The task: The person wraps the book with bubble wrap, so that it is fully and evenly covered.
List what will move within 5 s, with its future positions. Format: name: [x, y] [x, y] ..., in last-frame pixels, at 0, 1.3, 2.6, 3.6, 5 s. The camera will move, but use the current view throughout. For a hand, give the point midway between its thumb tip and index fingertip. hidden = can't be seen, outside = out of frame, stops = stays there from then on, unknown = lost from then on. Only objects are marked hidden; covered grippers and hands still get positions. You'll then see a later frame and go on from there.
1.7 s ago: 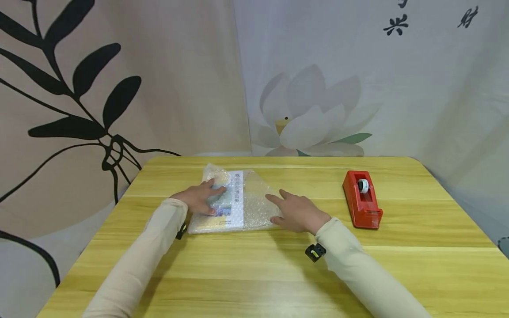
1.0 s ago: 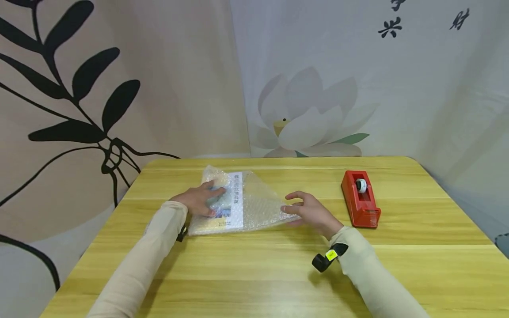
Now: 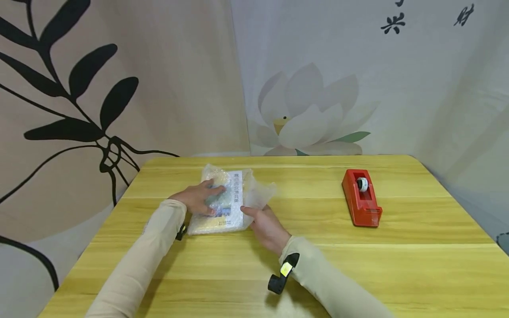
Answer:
clear bubble wrap sheet: [230, 201] [220, 197] [222, 198] stops
right hand: [237, 200] [208, 212] [223, 217] [346, 209] [366, 213]

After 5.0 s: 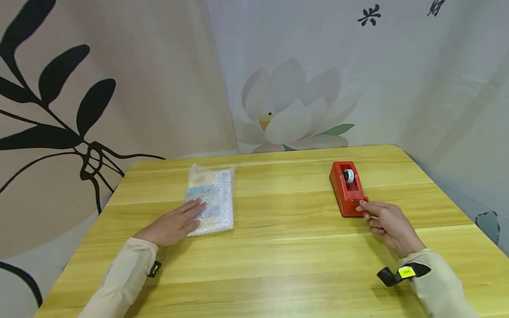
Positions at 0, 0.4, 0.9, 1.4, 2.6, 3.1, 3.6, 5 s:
strip of clear tape: hidden hidden hidden [358, 205] [312, 215] [278, 208] [253, 204] [210, 190]
right hand: [353, 205] [355, 202] [353, 204] [355, 205] [307, 223] [274, 217] [247, 208] [209, 193]

